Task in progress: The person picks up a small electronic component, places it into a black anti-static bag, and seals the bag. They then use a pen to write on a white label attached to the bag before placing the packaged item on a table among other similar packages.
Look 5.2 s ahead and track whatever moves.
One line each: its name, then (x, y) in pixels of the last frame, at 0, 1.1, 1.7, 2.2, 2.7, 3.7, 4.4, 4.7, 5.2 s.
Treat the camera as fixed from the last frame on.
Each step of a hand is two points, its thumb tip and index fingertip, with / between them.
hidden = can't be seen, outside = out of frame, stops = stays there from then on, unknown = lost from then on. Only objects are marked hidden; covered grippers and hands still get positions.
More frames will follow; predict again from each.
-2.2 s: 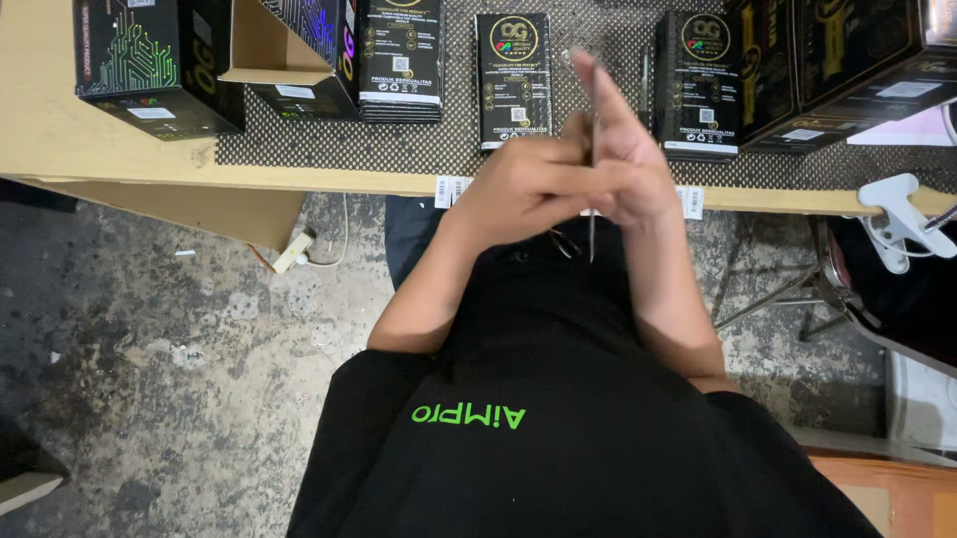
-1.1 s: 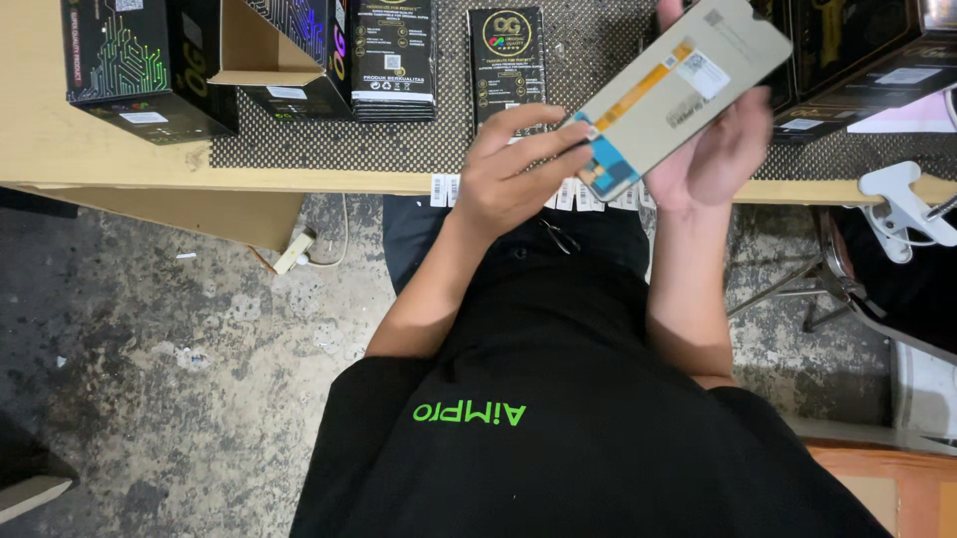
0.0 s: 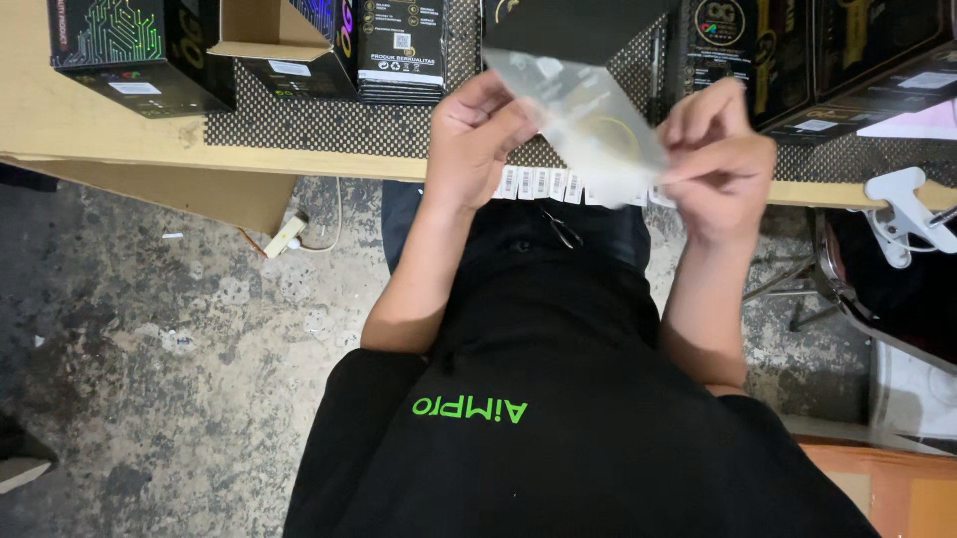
phone display panel with orange flex cable: (576, 21) (629, 109) (626, 136) (622, 155) (611, 154) (625, 146) (635, 74) (603, 47) (589, 48)
clear protective film with gold logo: (580, 123) (614, 199) (626, 136) (622, 150) (613, 148) (629, 145) (638, 68) (603, 47) (589, 48)
left hand: (528, 110)/(523, 75) (518, 162)/(515, 90) (519, 163)/(535, 97) (516, 158)/(538, 114) (514, 128)/(527, 141) (534, 124)/(521, 157) (551, 138)/(552, 103) (538, 127)/(520, 95) (569, 137)/(545, 108)
right hand: (664, 182)/(674, 174) (734, 189)/(725, 188) (732, 153)/(737, 140) (727, 185)/(727, 174) (729, 128)/(723, 129) (735, 171)/(735, 164) (590, 180)/(576, 117) (768, 58)/(763, 2) (615, 96)/(599, 67)

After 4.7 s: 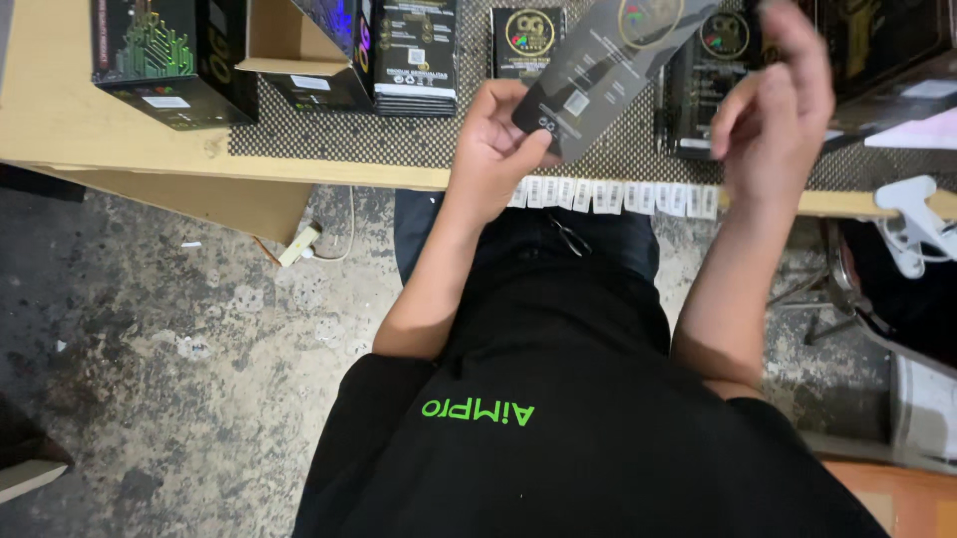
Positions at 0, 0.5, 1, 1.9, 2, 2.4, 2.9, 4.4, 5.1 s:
phone display panel with orange flex cable: (610, 57) (597, 58) (584, 52) (610, 71) (613, 72) (614, 73) (618, 79) (639, 64) (541, 70)
clear protective film with gold logo: (610, 57) (597, 58) (584, 52) (610, 71) (613, 72) (614, 73) (618, 79) (639, 64) hidden
left hand: (547, 134)/(530, 103) (578, 143)/(554, 116) (576, 138)/(550, 116) (597, 158)/(577, 139) (597, 159)/(574, 140) (599, 161)/(576, 144) (592, 162)/(572, 146) (588, 146)/(548, 74) (541, 171)/(547, 77)
right hand: (772, 66)/(767, 13) (622, 104)/(607, 76) (583, 116)/(580, 102) (626, 80)/(606, 87) (644, 74)/(603, 79) (617, 84)/(614, 75) (706, 56)/(629, 41) (624, 127)/(609, 111) (679, 206)/(672, 172)

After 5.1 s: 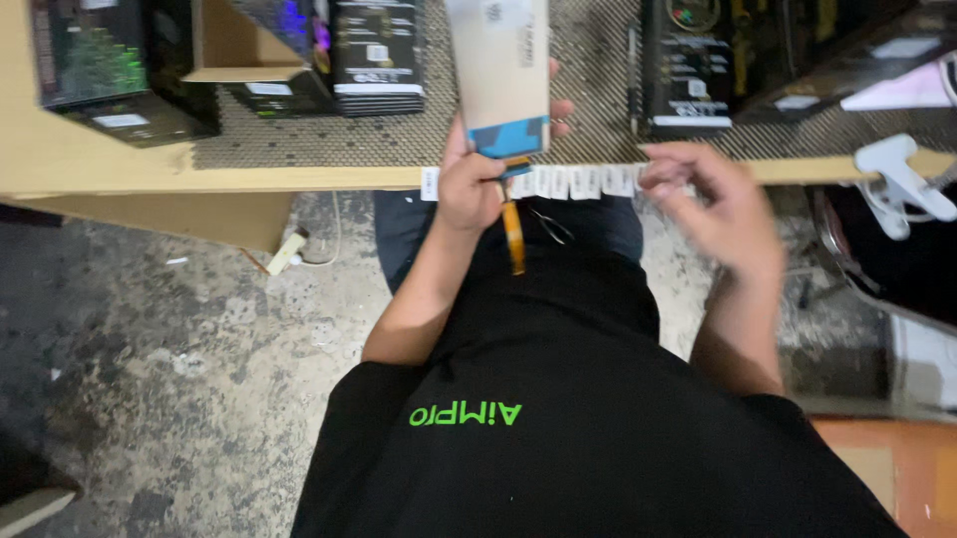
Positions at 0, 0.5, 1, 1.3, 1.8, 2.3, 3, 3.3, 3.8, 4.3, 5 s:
phone display panel with orange flex cable: (501, 60) (513, 62) (569, 84) (586, 85) (566, 80) (508, 64) (513, 71) (546, 82) (569, 87) (570, 90) (573, 93)
small white barcode label: hidden (687, 177) (675, 159) (575, 119) (550, 107) (498, 85) (502, 92) (532, 101) (551, 124) stops
clear pen with black grip: (634, 75) (634, 75) (634, 75) (634, 75) (634, 75) (634, 76) (720, 36) (726, 146) (696, 155) (695, 154) (696, 162)
left hand: (511, 164)/(509, 66) (518, 166)/(523, 64) (564, 186)/(567, 100) (556, 197)/(555, 112) (548, 197)/(545, 117) (518, 174)/(512, 77) (510, 155)/(522, 82) (524, 173)/(550, 114) (543, 190)/(553, 134) stops
right hand: (655, 188)/(646, 154) (725, 204)/(689, 193) (677, 166)/(697, 151) (554, 117)/(585, 111) (579, 86)/(666, 44) (617, 57)/(633, 45) (683, 25)/outside (670, 150)/(650, 144) (583, 150)/(618, 139) (583, 146)/(614, 144) (589, 142)/(619, 144)

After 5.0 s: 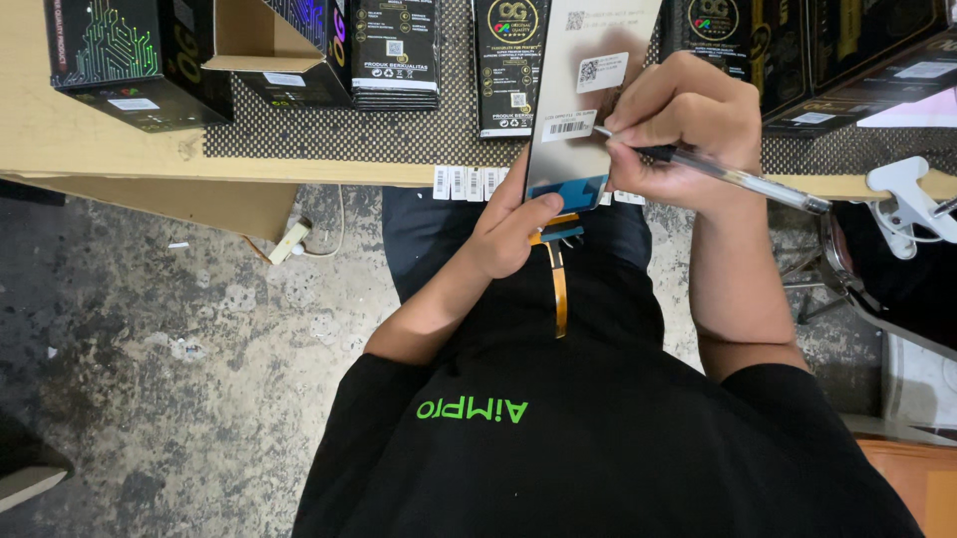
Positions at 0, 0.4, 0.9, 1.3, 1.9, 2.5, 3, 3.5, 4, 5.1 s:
phone display panel with orange flex cable: (589, 94) (542, 72) (526, 71) (686, 87) (762, 88) (787, 105) (786, 115) hidden hidden hidden
clear protective film with gold logo: hidden hidden hidden (686, 87) (762, 88) (787, 105) (786, 115) hidden hidden hidden
small white barcode label: (568, 126) (533, 80) (518, 77) hidden hidden hidden hidden hidden hidden hidden
clear pen with black grip: (712, 169) (689, 69) (590, 73) stops
black OG packaging bag: (508, 66) (508, 66) (508, 66) (508, 66) (505, 88) (504, 113) (604, 174) (698, 75) (714, 37) (698, 54)
left hand: (556, 194)/(569, 134) (525, 155)/(550, 95) (547, 193)/(537, 99) (597, 168)/(651, 101) (551, 125)/(513, 114) (549, 140)/(529, 35) (621, 218)/(641, 105) (676, 143)/outside (689, 126)/(670, 29) (420, 99)/(405, 68)
right hand: (605, 144)/(634, 147) (650, 56)/(657, 92) (615, 89)/(606, 80) (658, 151)/(653, 100) (738, 136)/(751, 106) (759, 159)/(794, 107) (732, 162)/(757, 128) (643, 198)/(719, 113) (733, 122)/(739, 92) (649, 166)/(645, 135)

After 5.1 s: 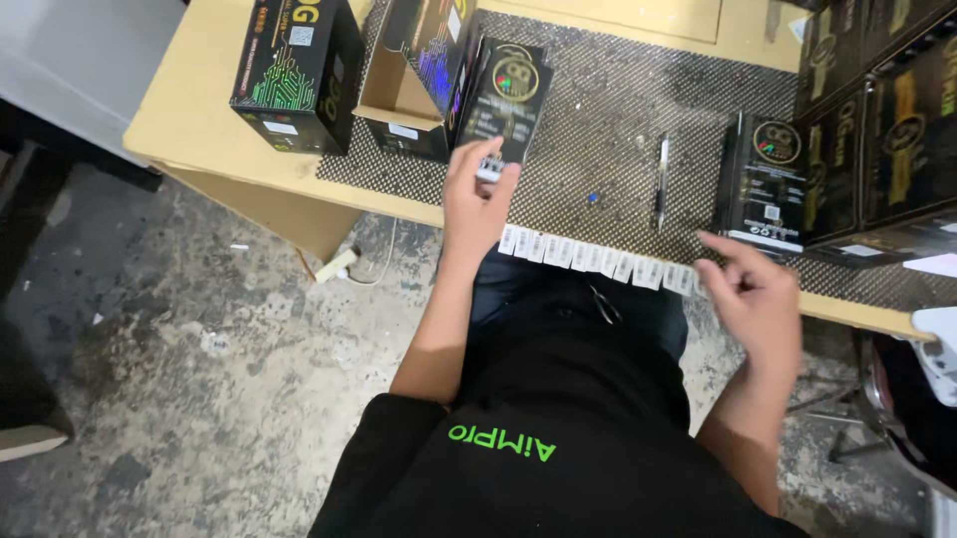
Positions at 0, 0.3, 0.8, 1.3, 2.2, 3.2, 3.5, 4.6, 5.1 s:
black OG packaging bag: (504, 109) (572, 161) (670, 240) (659, 241) (613, 155) stops
phone display panel with orange flex cable: hidden hidden hidden (773, 270) (719, 278) (652, 139) (652, 135) (628, 126) (656, 131)
left hand: (513, 166)/(506, 140) (544, 196)/(539, 176) (624, 274)/(633, 199) (601, 266)/(620, 221) (605, 224)/(671, 239) (631, 219)/(644, 120) (624, 201)/(620, 122) (612, 185)/(625, 117) (640, 203)/(634, 128)
right hand: (702, 262)/(703, 235) (693, 264)/(705, 220) (772, 252)/(769, 254) (808, 289)/(780, 296) (810, 256)/(798, 281) (641, 224)/(645, 263) (638, 225)/(636, 258) (617, 277)/(628, 258) (656, 238)/(674, 206)

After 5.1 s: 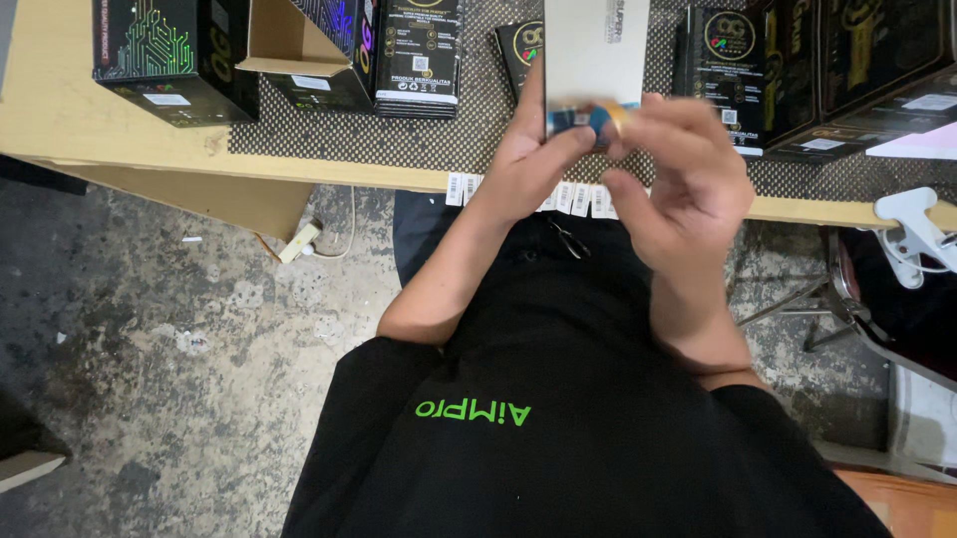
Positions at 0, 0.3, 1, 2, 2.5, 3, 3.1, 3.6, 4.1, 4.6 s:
phone display panel with orange flex cable: (595, 37) (583, 40) (641, 92) (639, 73) (671, 75) (619, 156) (594, 179) (591, 178) (675, 108) (653, 70)
left hand: (593, 129)/(574, 40) (580, 100)/(555, 29) (604, 176)/(635, 96) (612, 158)/(609, 55) (641, 195)/(673, 157) (622, 194)/(637, 190) (595, 149)/(609, 144) (576, 136)/(586, 106) (590, 167)/(600, 155) (574, 154)/(576, 149)
right hand: (608, 166)/(622, 125) (555, 135)/(648, 36) (645, 178)/(647, 169) (636, 97)/outside (677, 68)/(666, 6) (599, 158)/(605, 50) (584, 178)/(588, 70) (586, 189)/(585, 73) (684, 101)/(692, 41) (776, 36)/(759, 43)

